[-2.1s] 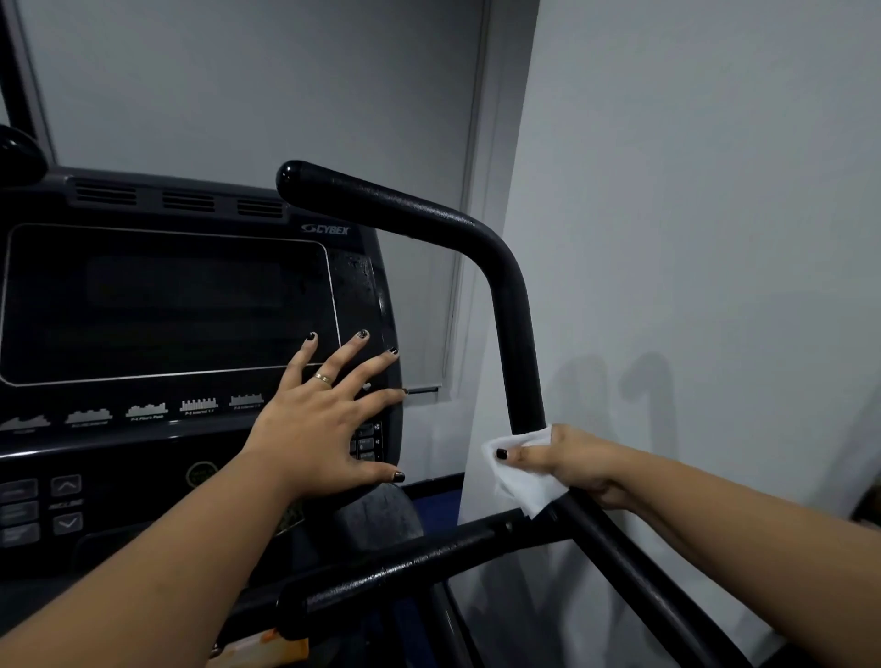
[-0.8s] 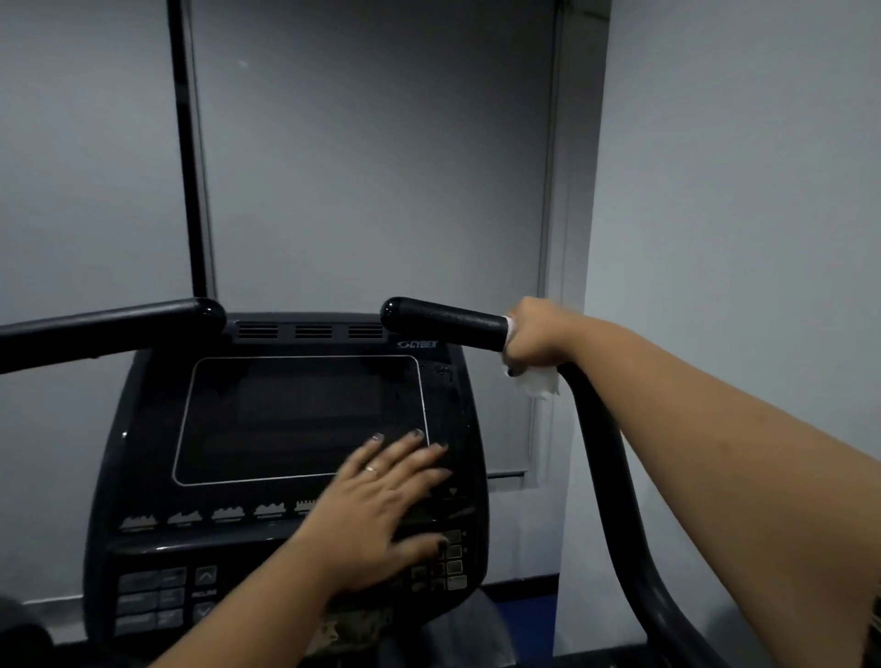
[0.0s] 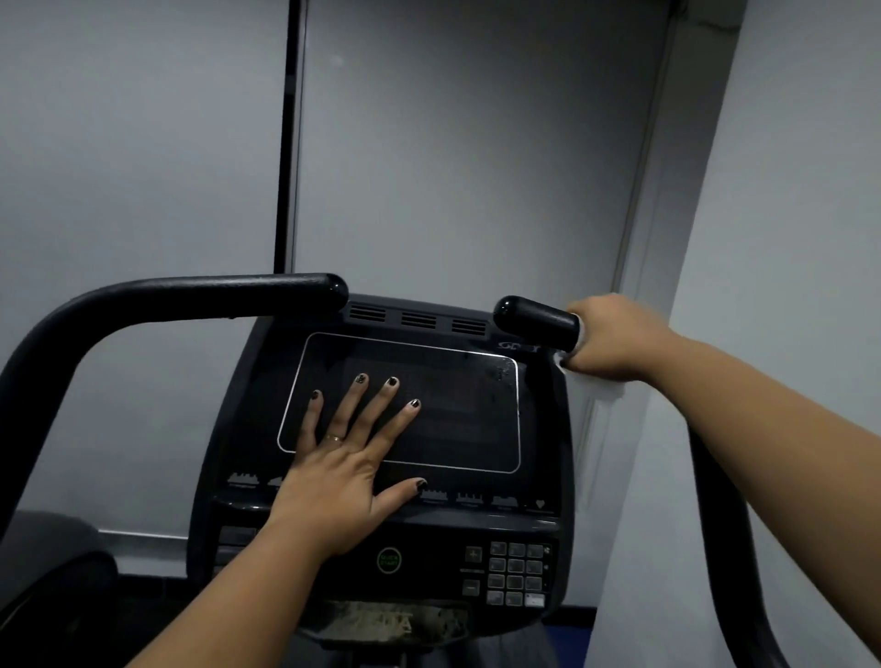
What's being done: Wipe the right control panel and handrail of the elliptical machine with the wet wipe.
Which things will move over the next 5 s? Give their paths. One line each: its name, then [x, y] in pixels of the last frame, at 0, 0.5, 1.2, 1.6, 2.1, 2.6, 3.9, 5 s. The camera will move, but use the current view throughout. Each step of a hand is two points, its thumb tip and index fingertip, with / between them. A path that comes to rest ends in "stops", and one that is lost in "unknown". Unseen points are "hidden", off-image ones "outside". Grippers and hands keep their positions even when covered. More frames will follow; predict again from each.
white wet wipe: [573, 350] [478, 332] [653, 374] [626, 365] [486, 329] [608, 353] outside outside
right hand: [566, 355]/[571, 347] [473, 313]/[505, 307] [666, 338]/[668, 371] [618, 318]/[624, 352] [495, 300]/[502, 316] [607, 358]/[630, 342] outside outside

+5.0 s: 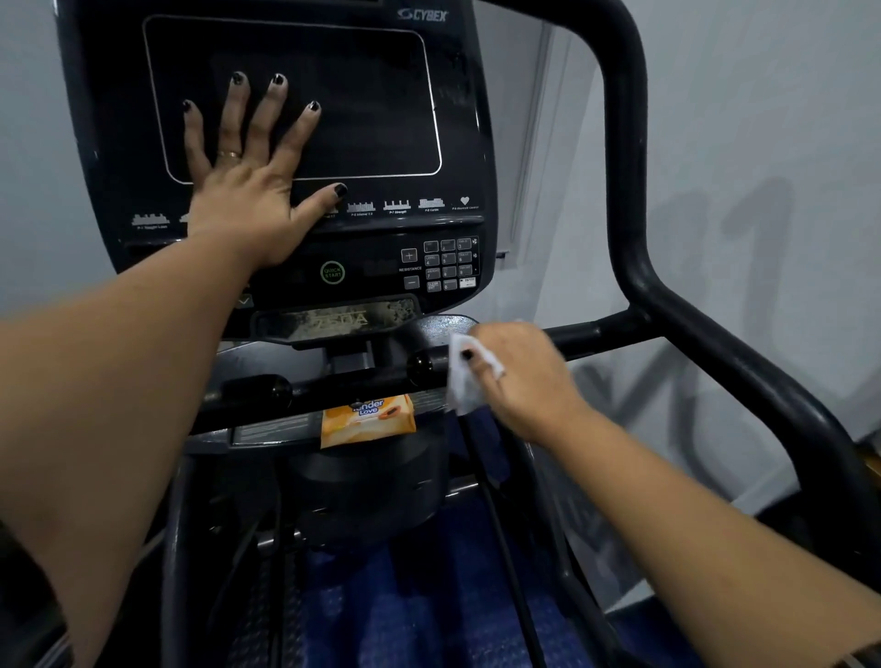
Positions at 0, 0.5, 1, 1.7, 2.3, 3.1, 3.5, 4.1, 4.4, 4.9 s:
white wet wipe: [465, 375] [544, 353] [465, 396] [468, 366] [537, 350] [394, 378] [420, 374] [533, 342] [507, 393] [456, 367]
right hand: [463, 344]/[474, 360] [553, 363]/[545, 349] [472, 399]/[466, 371] [497, 359]/[486, 332] [537, 357]/[532, 348] [379, 359]/[419, 363] [422, 346]/[454, 359] [546, 360]/[534, 352] [486, 375]/[476, 358] [488, 371]/[474, 340]

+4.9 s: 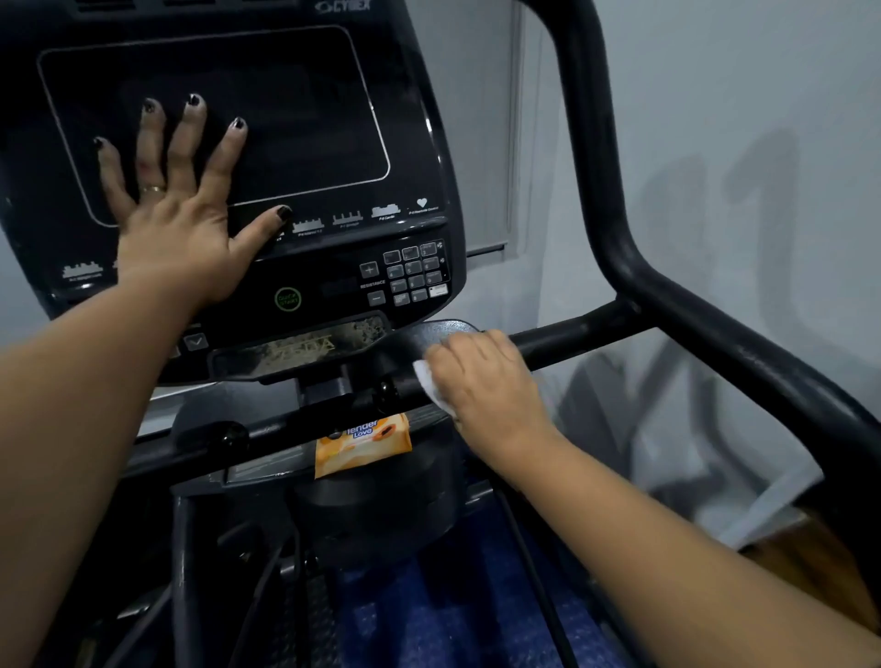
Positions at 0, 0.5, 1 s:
white wet wipe: [431, 386] [571, 435] [580, 340]
left hand: [279, 208]/[228, 126] [326, 161]/[264, 118] [365, 191]/[310, 112]
right hand: [468, 386]/[448, 354] [591, 409]/[586, 388] [589, 299]/[610, 297]

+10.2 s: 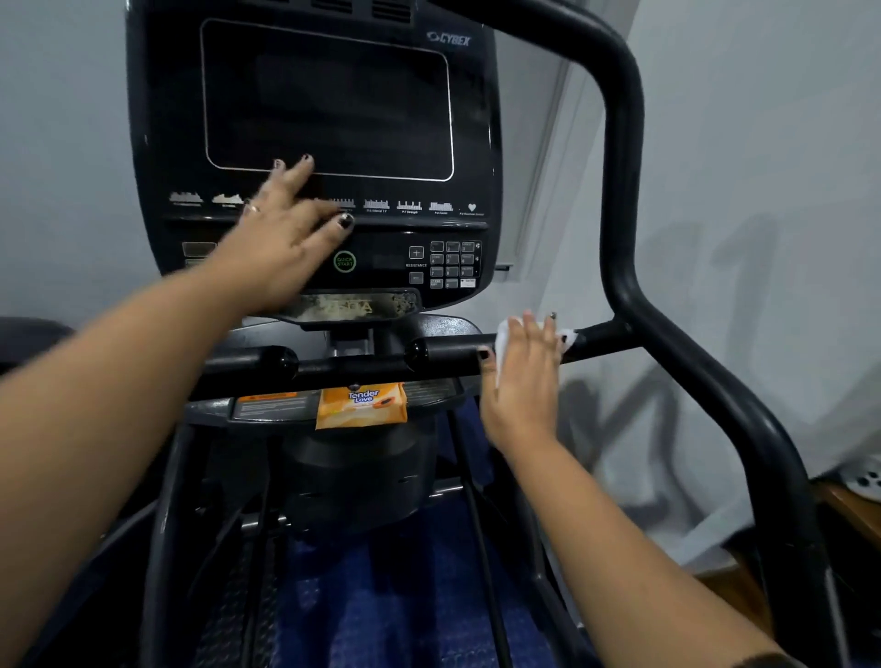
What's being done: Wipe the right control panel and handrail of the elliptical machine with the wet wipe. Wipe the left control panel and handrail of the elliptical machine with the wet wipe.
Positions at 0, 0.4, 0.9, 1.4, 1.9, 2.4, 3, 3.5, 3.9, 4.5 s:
white wet wipe: [516, 344] [405, 360] [432, 461] [301, 538] [36, 536] outside [42, 345] [49, 342] [47, 342] [60, 354]
left hand: [345, 223]/[345, 201] [295, 392]/[345, 403] [357, 469]/[392, 457] [270, 472]/[316, 462] outside/[22, 503] [1, 450]/outside outside [16, 345]/outside [19, 333]/[8, 337] [45, 346]/[49, 352]
right hand: [485, 347]/[505, 325] [418, 367]/[426, 325] [422, 434]/[424, 407] [261, 494]/[255, 424] [255, 157]/[250, 101] [253, 184]/[234, 115] stops

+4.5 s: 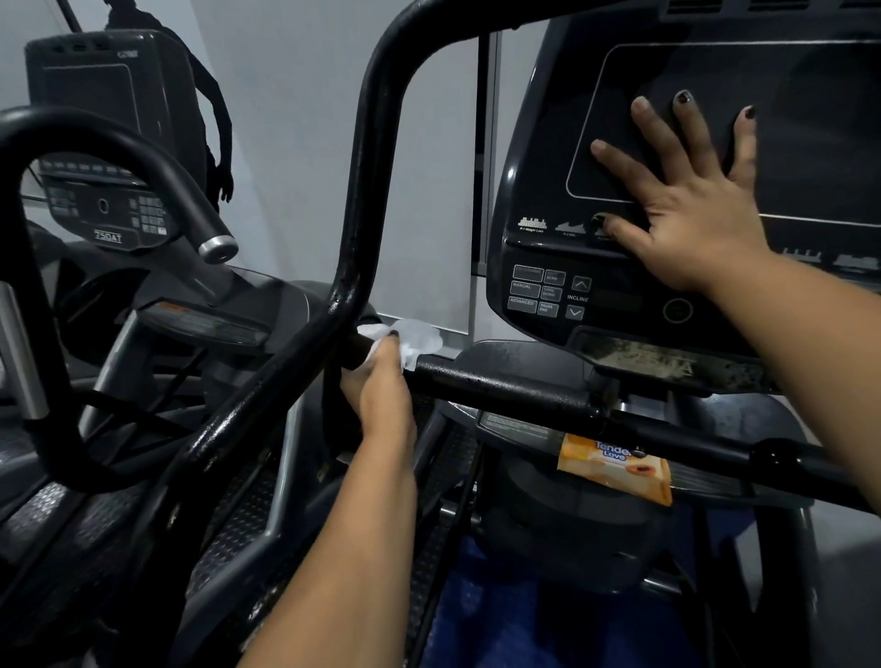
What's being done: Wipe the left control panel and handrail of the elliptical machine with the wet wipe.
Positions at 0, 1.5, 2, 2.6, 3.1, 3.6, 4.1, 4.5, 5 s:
white wet wipe: [403, 343] [421, 356] [523, 378] [551, 378] [499, 371] [588, 395] [622, 449] [419, 479] [375, 396]
left hand: [399, 336]/[395, 338] [440, 339]/[454, 350] [526, 364]/[525, 363] [561, 374]/[568, 360] [494, 344]/[502, 360] [588, 379]/[597, 387] [614, 424]/[628, 447] [416, 468]/[423, 465] [400, 413]/[390, 371]
right hand: [606, 213]/[609, 140] [651, 229]/[661, 146] stops

